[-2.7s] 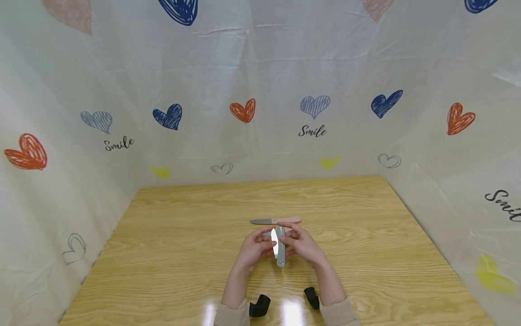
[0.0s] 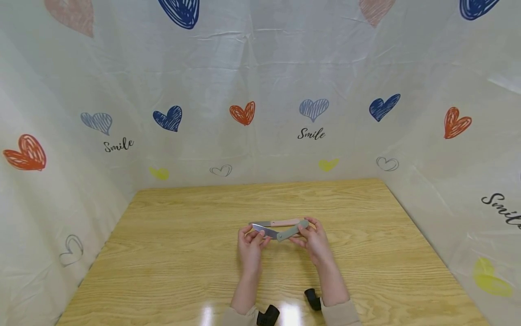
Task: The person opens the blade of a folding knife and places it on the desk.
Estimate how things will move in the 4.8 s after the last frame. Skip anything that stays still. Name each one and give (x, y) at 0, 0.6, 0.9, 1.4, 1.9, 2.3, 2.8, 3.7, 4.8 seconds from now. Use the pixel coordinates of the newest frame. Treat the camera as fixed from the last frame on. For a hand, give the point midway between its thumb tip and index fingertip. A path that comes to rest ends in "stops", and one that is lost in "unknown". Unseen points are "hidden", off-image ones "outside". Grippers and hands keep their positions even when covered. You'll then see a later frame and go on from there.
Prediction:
gray-green folding knife: (284, 235) (282, 231) (279, 230) (278, 229) (280, 227) (279, 224) (277, 227) (279, 245) (281, 250)
left hand: (255, 231) (251, 232) (250, 233) (248, 233) (250, 231) (248, 229) (245, 231) (247, 253) (250, 259)
right hand: (301, 223) (300, 224) (299, 226) (298, 226) (301, 224) (301, 223) (301, 228) (304, 248) (304, 252)

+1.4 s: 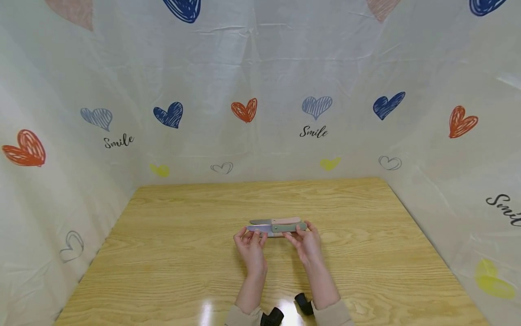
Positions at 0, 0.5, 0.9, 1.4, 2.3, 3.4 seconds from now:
gray-green folding knife: (279, 228) (281, 225) (280, 223) (278, 225) (280, 243) (282, 249)
left hand: (249, 231) (250, 230) (248, 228) (246, 230) (248, 252) (251, 258)
right hand: (300, 225) (303, 223) (302, 222) (302, 227) (305, 247) (305, 251)

